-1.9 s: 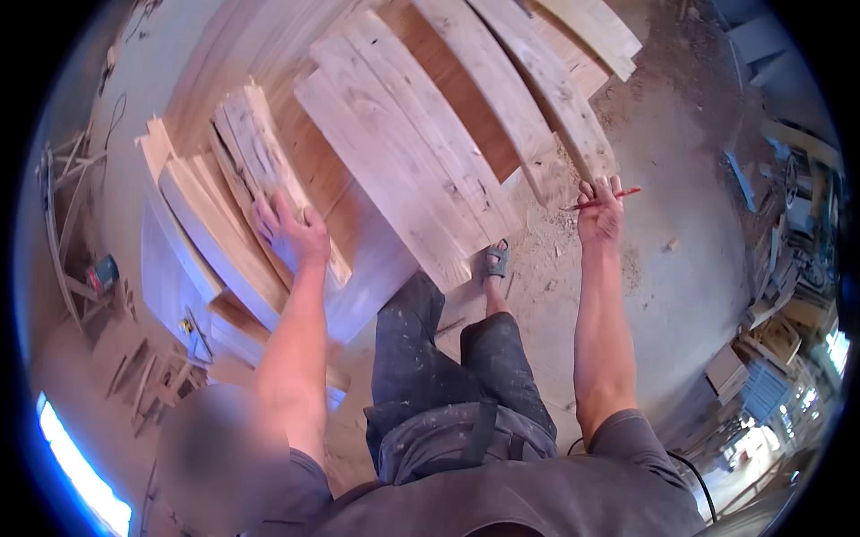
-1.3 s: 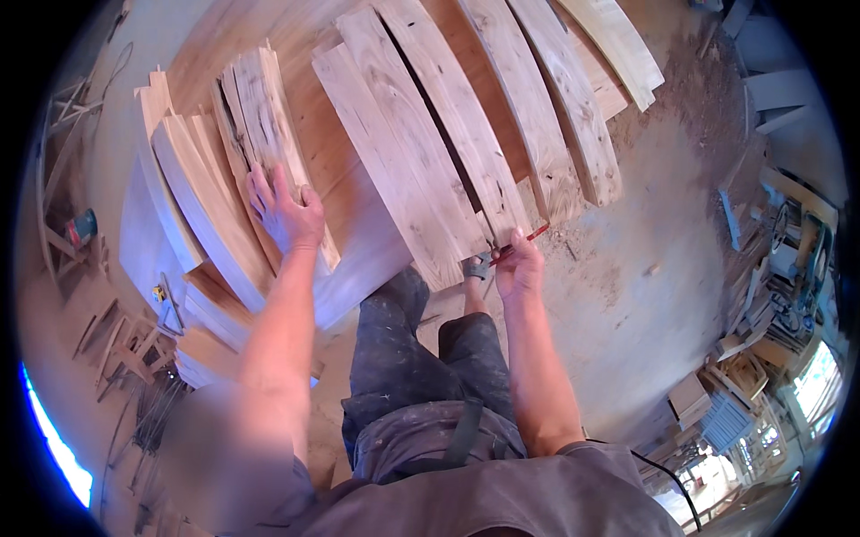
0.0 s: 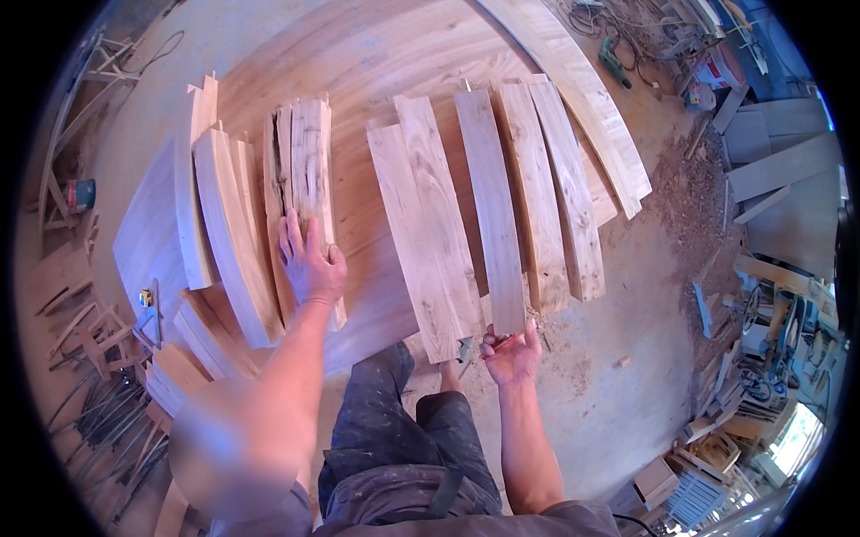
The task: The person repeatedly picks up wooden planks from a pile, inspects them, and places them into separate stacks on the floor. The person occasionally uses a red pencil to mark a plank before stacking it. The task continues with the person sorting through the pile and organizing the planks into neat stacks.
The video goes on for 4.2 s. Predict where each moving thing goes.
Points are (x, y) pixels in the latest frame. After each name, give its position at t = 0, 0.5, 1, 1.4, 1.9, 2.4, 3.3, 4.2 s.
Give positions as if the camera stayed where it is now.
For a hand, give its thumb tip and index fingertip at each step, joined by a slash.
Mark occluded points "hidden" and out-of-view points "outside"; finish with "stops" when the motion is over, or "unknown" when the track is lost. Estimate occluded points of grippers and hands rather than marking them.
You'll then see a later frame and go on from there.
curved wooden plank with dark knots: (494, 208) (491, 224) (482, 220) (485, 228) (488, 240) (497, 262) (491, 307) (415, 383)
left hand: (329, 249)/(312, 219) (328, 246)/(313, 218) (325, 243)/(308, 216) (323, 240)/(306, 212) (327, 246)/(306, 213) (486, 283)/(488, 274) (473, 313)/(509, 307) (329, 438)/(331, 378)
right hand: (534, 319)/(505, 314) (503, 338)/(544, 325) (501, 336)/(527, 324) (500, 335)/(520, 327) (502, 352)/(541, 343) (514, 377)/(554, 366) (525, 433)/(510, 397) (543, 473)/(563, 414)

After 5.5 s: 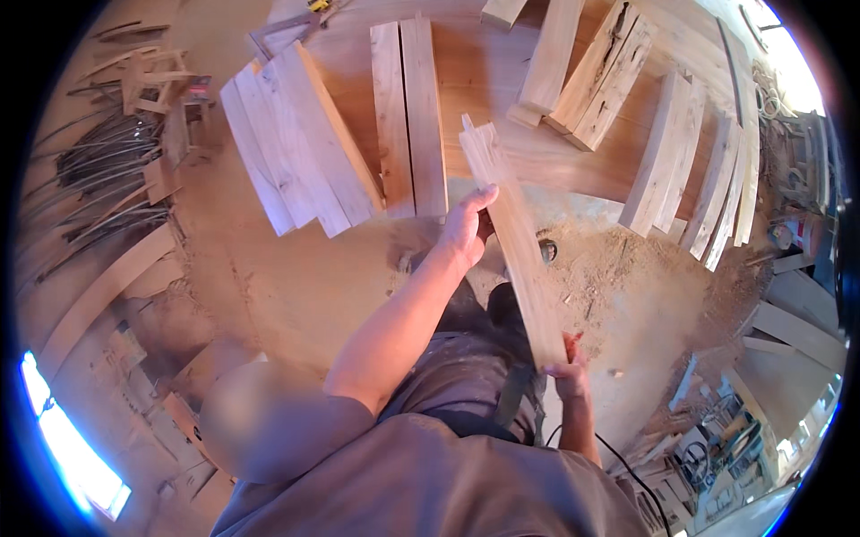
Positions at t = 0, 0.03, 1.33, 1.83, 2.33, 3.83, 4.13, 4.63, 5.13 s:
curved wooden plank with dark knots: (517, 244) (512, 238) (501, 201) (499, 203) (504, 213) (457, 103) (458, 101) (476, 101) (476, 100)
left hand: (496, 190)/(505, 191) (495, 190)/(504, 191) (483, 118)/(473, 139) (491, 136)/(489, 133) (471, 225)/(466, 213) (410, 123)/(384, 110) (411, 127)/(389, 112) (414, 131)/(389, 113) (417, 132)/(387, 116)
right hand: (550, 370)/(547, 335) (541, 365)/(539, 331) (528, 315)/(498, 311) (524, 317)/(495, 310) (532, 306)/(500, 304) (475, 214)/(500, 181) (467, 206)/(485, 178) (503, 214)/(522, 203) (437, 226)/(440, 219)

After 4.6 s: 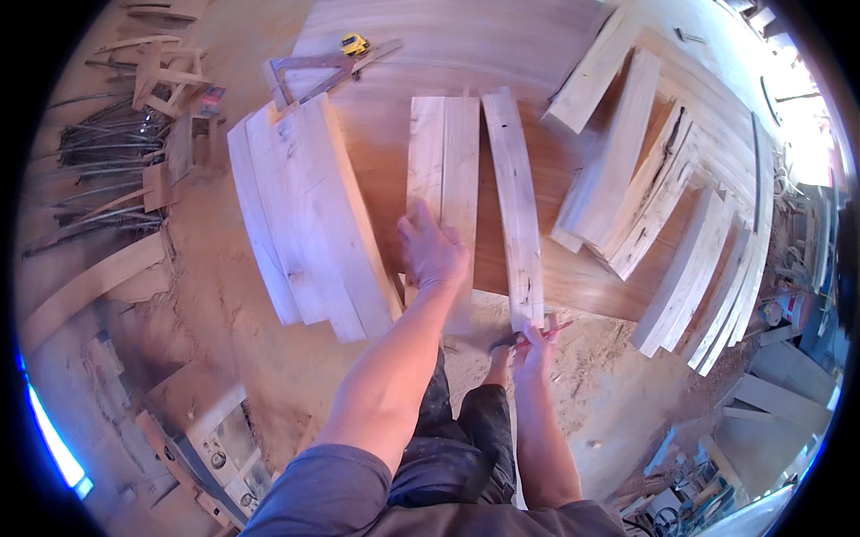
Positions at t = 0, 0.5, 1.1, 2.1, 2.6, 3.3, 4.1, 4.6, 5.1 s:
curved wooden plank with dark knots: (519, 208) (519, 207) (519, 207) (530, 220) (529, 228) (531, 228) (533, 226) (524, 227) (518, 219)
curved wooden plank with tenon: (461, 195) (460, 202) (478, 216) stops
left hand: (446, 230)/(422, 204) (449, 231)/(419, 206) (453, 225)/(416, 203) (455, 229)/(420, 204) (457, 228)/(422, 204) (462, 229)/(428, 206) (465, 229)/(429, 204) (460, 230)/(423, 205) (455, 229)/(420, 205)
right hand: (522, 325)/(541, 313) (453, 330)/(456, 319) (493, 339)/(494, 330) (544, 332)/(515, 329) (541, 342)/(513, 342) (542, 339)/(517, 344) (550, 340)/(523, 339) (554, 343)/(534, 335) (511, 343)/(515, 330)

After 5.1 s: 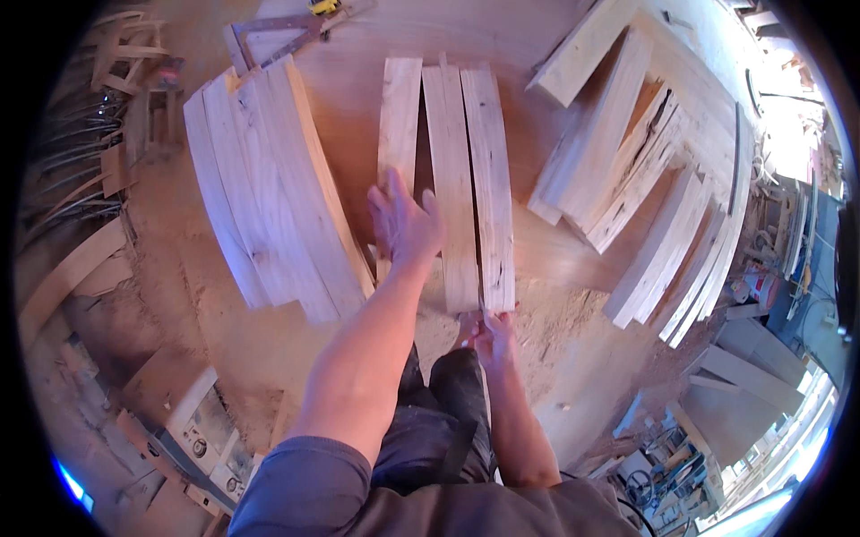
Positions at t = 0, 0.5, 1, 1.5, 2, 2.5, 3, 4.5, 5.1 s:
curved wooden plank with tenon: (453, 188) (452, 194) (468, 198) (476, 209) stops
pale wooden plank with crack: (396, 158) (396, 158) (396, 158) (395, 176) (413, 221) (424, 305) (460, 453) (532, 399) (542, 423)
left hand: (426, 198)/(390, 173) (417, 195)/(388, 170) (415, 201)/(388, 167) (413, 209)/(375, 174) (436, 246)/(381, 210) (437, 322)/(434, 279) (351, 425)/(413, 345) (534, 409)/(518, 342) (545, 368)/(507, 292)
right hand: (485, 313)/(488, 299) (472, 307)/(478, 294) (496, 311)/(498, 294) (472, 339)/(471, 325) (440, 336)/(453, 310) (455, 401)/(489, 386) (506, 449)/(548, 434) (581, 402)/(551, 408) (563, 414)/(541, 426)

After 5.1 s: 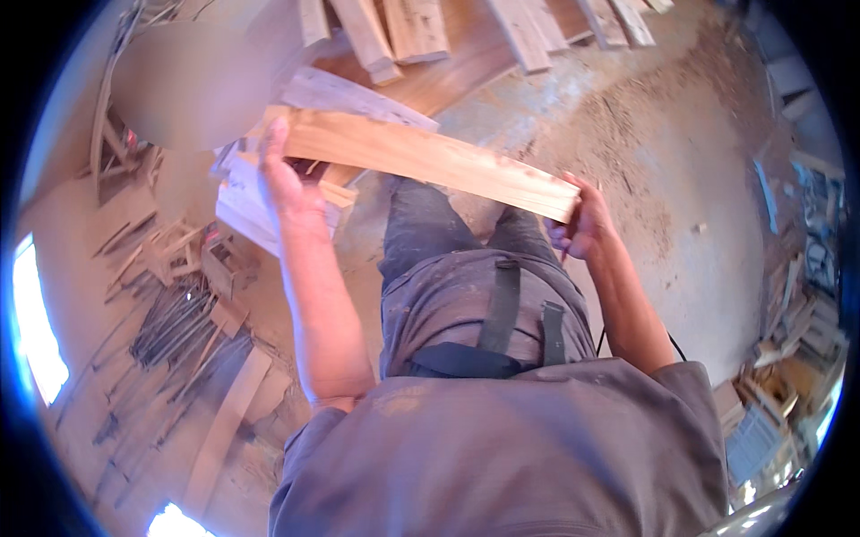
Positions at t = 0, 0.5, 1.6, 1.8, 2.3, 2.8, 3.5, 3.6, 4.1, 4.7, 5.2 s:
curved wooden plank with tenon: (347, 105) (347, 105) (347, 105) (347, 105) (341, 115) (332, 131) (335, 132) (335, 134) (339, 138) (329, 126) (312, 139)
pale wooden plank with crack: (423, 157) (441, 160) (370, 169) (347, 153) (336, 154) (322, 161) (319, 157) (319, 157) (326, 161) (317, 144) (303, 161)
left hand: (280, 122)/(285, 121) (313, 108)/(309, 111) (369, 147)/(364, 154) (347, 134)/(338, 138) (345, 143)/(312, 160) (345, 155)/(311, 164) (385, 161)/(378, 155) (379, 164)/(359, 166) (361, 151)/(327, 171) (360, 133)/(318, 145) (340, 151)/(300, 171)
right hand: (567, 173)/(554, 200) (564, 181)/(548, 204) (448, 221)/(464, 195) (443, 188)/(454, 174) (431, 174)/(439, 162) (421, 187)/(433, 164) (429, 182)/(438, 161) (424, 181)/(433, 153) (428, 182)/(432, 160) (442, 176)/(445, 166) (478, 184)/(479, 173)

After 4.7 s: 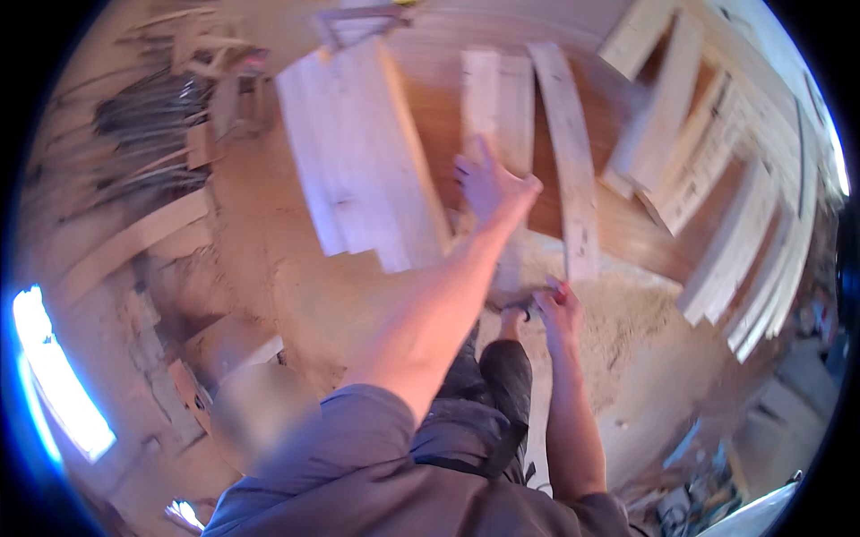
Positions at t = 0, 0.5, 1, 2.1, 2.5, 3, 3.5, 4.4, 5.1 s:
curved wooden plank with tenon: (515, 148) (515, 175) (385, 142) (390, 140) (390, 140) (390, 140) (390, 140) (390, 140) (381, 151)
pale wooden plank with crack: (480, 145) (469, 181) (344, 146) (342, 152) (342, 152) (342, 152) (342, 152) (342, 152) (341, 161)
left hand: (526, 184)/(474, 138) (517, 224)/(439, 165) (385, 178)/(342, 124) (389, 180)/(340, 137) (389, 182)/(343, 136) (388, 181)/(341, 138) stops
right hand: (539, 294)/(545, 279) (558, 335)/(562, 318) (536, 282)/(538, 265) (364, 46)/(358, 45) (385, 56)/(396, 64) (385, 63)/(385, 71) (395, 62)/(394, 71) (419, 80)/(418, 89) (454, 112)/(453, 121)

